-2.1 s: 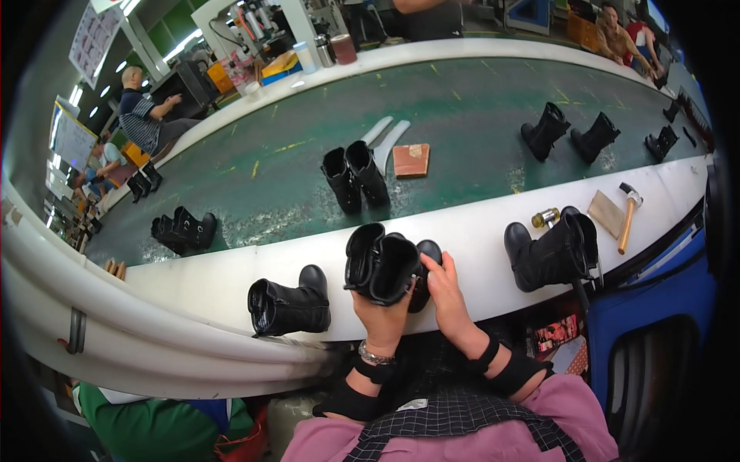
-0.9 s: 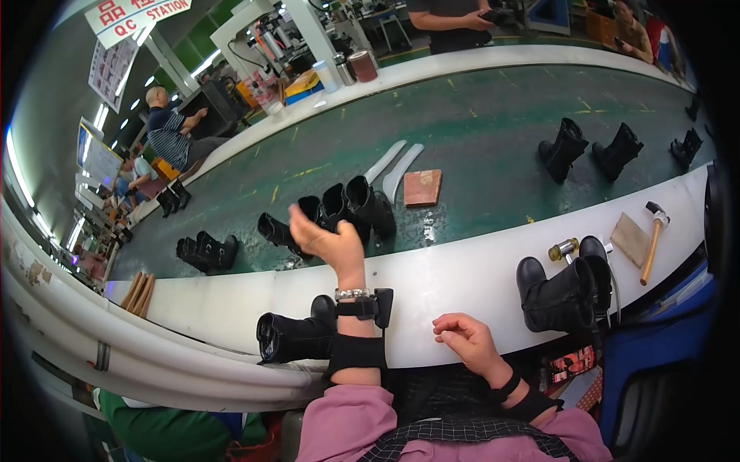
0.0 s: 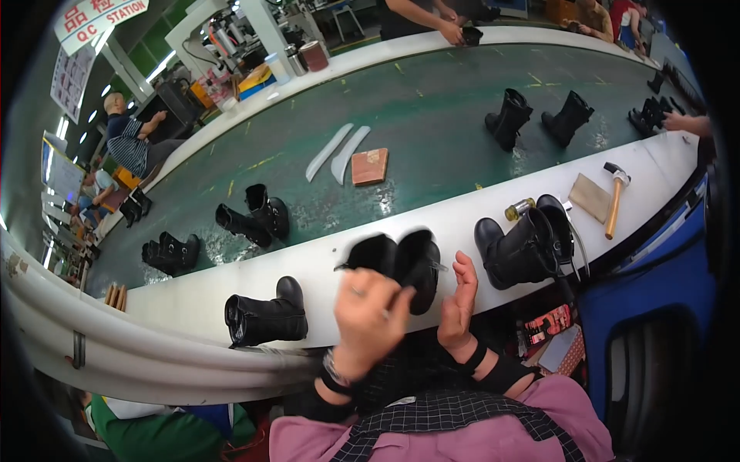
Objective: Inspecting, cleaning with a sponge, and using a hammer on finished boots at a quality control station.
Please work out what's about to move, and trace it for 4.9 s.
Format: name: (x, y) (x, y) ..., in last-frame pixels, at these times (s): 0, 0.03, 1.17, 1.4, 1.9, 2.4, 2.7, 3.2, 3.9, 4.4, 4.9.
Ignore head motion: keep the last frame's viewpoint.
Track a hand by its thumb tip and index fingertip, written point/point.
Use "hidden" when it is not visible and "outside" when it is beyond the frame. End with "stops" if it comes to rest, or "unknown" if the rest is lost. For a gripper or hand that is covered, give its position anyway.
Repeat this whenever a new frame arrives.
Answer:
black buckled boot: (371, 259) (379, 264) (368, 284) (368, 284) (389, 276) (395, 309) (413, 318) (397, 323) (402, 329) (406, 221) (404, 229)
black buckled boot: (416, 269) (422, 274) (420, 362) (359, 362) (344, 280) (362, 323) (365, 333) (365, 335) (367, 331) (344, 241) (348, 246)
left hand: (395, 281)/(383, 278) (417, 303)/(407, 299) (354, 366)/(390, 349) (312, 331)/(352, 326) (313, 278)/(338, 261) (324, 288)/(360, 277) (328, 297)/(365, 283) (332, 295)/(364, 284) (341, 290)/(375, 285) (322, 281)/(334, 266) (326, 283)/(339, 268)
right hand: (446, 297)/(453, 262) (449, 298)/(457, 261) (419, 285)/(425, 348) (368, 338)/(372, 343) (375, 307)/(396, 256) (411, 318)/(401, 288) (415, 302)/(406, 273) (400, 308)/(398, 270) (405, 297)/(392, 281) (440, 242)/(421, 241) (435, 254)/(418, 250)

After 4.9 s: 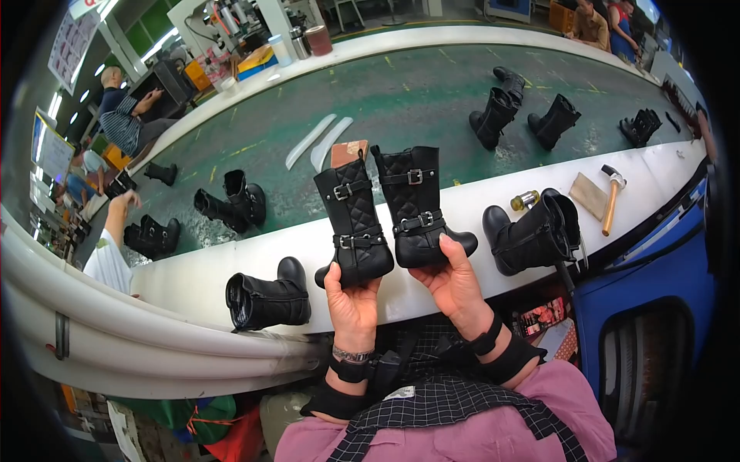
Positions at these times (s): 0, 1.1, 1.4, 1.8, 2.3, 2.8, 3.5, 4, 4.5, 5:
black buckled boot: (416, 210) (420, 214) (422, 214) (421, 214) (424, 213) (428, 214) (425, 216) (424, 216) (425, 218) (431, 219)
left hand: (332, 263)/(343, 250) (336, 267)/(348, 249) (340, 269)/(347, 250) (338, 268)/(351, 249) (339, 267)/(350, 253) (343, 269)/(355, 251) (345, 274)/(351, 255) stops
right hand: (446, 237)/(426, 233) (445, 243)/(423, 237) (446, 244)/(425, 235) (450, 241)/(426, 234) (451, 241)/(429, 238) (451, 244)/(429, 239) (447, 247)/(431, 233) (445, 247)/(431, 235) (445, 247)/(432, 234) (451, 252)/(432, 232)

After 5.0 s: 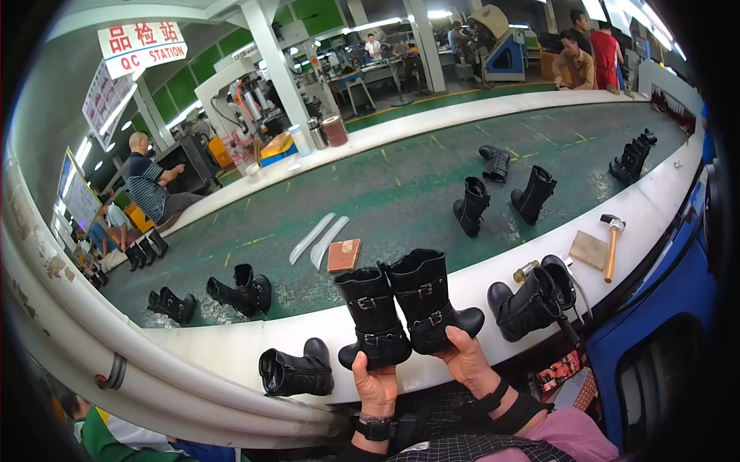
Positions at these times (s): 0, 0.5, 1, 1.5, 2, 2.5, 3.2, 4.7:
black buckled boot: (429, 303) (425, 317) (436, 322) (430, 328) (406, 339) (375, 267) (363, 259) (363, 259)
black buckled boot: (375, 318) (383, 331) (400, 321) (390, 343) (374, 320) (334, 247) (331, 262) (331, 262)
black buckled boot: (471, 206) (471, 206) (471, 206) (471, 206) (471, 206) (471, 206) (471, 206) (469, 320)
left hand: (360, 353)/(367, 335) (364, 350)/(386, 331) (382, 333)/(373, 323) (403, 381)/(383, 365) (417, 345)/(370, 329) (360, 253)/(347, 244) (442, 269)/(430, 243) (318, 377)/(289, 351)
right hand: (448, 328)/(434, 312) (453, 319)/(423, 321) (443, 315)/(440, 306) (446, 345)/(441, 332) (435, 366)/(421, 354) (439, 359)/(432, 358) (437, 362)/(430, 361) (452, 346)/(460, 323)

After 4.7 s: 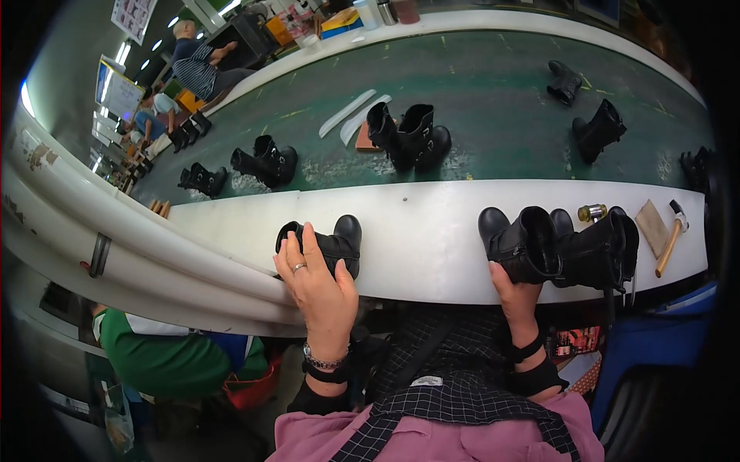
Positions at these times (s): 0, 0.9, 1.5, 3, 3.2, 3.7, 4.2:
black buckled boot: (325, 247) (432, 220) (449, 247) (441, 209) (435, 211) (424, 213) (425, 213)
black buckled boot: (520, 244) (515, 245) (495, 250) (497, 216) (483, 210) (485, 205) hidden
left hand: (337, 264)/(309, 229) (363, 231)/(345, 204) (437, 231)/(437, 217) (410, 230)/(426, 220) (406, 234)/(425, 225) (396, 237)/(414, 229) (398, 238)/(415, 231)
right hand: (492, 266)/(508, 242) (496, 265)/(513, 240) (476, 273)/(489, 229) (527, 225)/(506, 218) (519, 229)/(499, 221) (505, 238)/(493, 232) unknown

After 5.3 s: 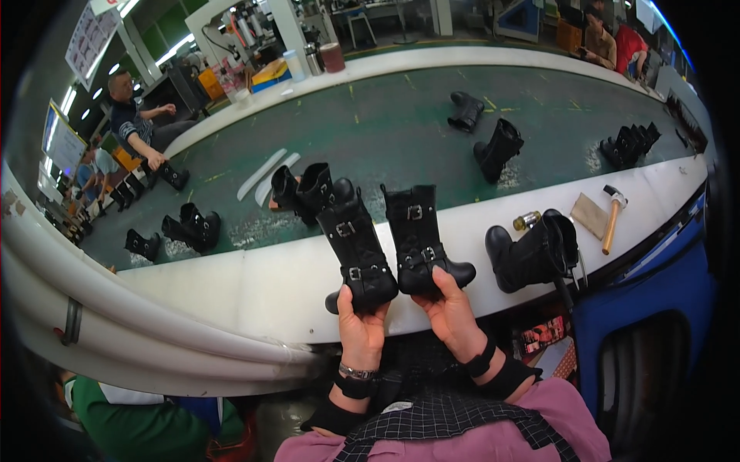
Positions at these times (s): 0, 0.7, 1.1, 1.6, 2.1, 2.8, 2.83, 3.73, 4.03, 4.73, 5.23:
black buckled boot: (358, 254) (365, 254) (325, 262) (306, 295) (316, 300) stops
black buckled boot: (421, 243) (425, 241) (445, 235) (478, 247) (481, 246) (488, 244) (489, 244) (474, 245) (478, 257) (471, 236) (516, 248)
black buckled boot: (497, 150) (497, 150) (497, 150) (497, 150) (497, 150) (496, 150) (496, 151) (456, 253) (439, 259) (435, 249) (464, 257)
left hand: (341, 287)/(357, 275) (345, 284)/(360, 272) (311, 275)/(344, 271) (304, 316)/(326, 307) (373, 318)/(385, 318) (490, 159)/(487, 142) (491, 158)/(486, 143) (439, 289)/(429, 266) (443, 307)/(411, 258) (436, 285)/(424, 251) (436, 293)/(442, 261)
right hand: (438, 269)/(428, 264) (440, 271)/(428, 261) (471, 251)/(447, 253) (492, 259)/(460, 262) (493, 262)/(456, 270) (493, 273)/(457, 274) (494, 273)/(457, 275) (488, 268)/(450, 275) (496, 274)/(457, 299) (473, 267)/(458, 272) (488, 298)/(498, 283)

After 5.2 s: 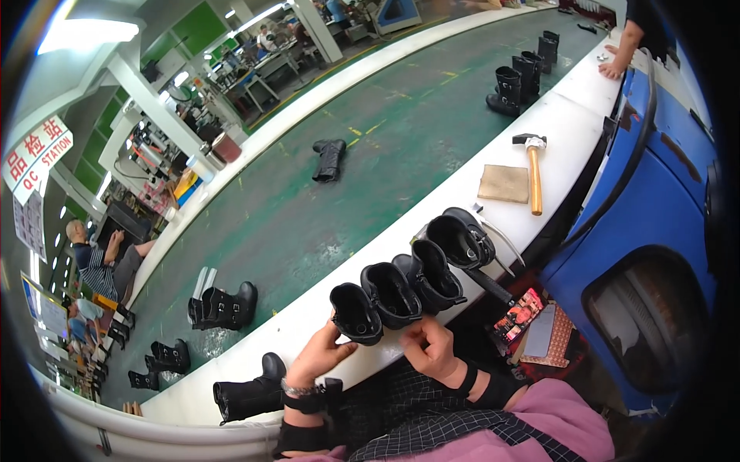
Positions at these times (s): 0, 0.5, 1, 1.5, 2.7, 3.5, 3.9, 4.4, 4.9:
black buckled boot: (355, 313) (351, 314) (351, 314) (351, 314) (351, 314) (351, 314) (351, 314) (355, 313) (349, 337)
black buckled boot: (328, 159) (328, 159) (328, 159) (316, 159) (297, 336) (304, 385) (308, 391) (314, 379) (310, 374)
left hand: (357, 347)/(353, 315) (327, 289)/(333, 270) (347, 183)/(343, 186) (317, 164)/(321, 168) (333, 386)/(311, 351) (314, 361)/(316, 341) (319, 364)/(323, 340) (310, 351)/(332, 336) (312, 350)/(327, 336)
right hand: (402, 337)/(406, 320) (359, 380)/(356, 368) (368, 383)/(353, 375) (373, 383)/(359, 376) (331, 366)/(343, 315) (364, 385)/(351, 363) (387, 377)/(371, 365) (374, 341)/(376, 316) (372, 348)/(370, 330)

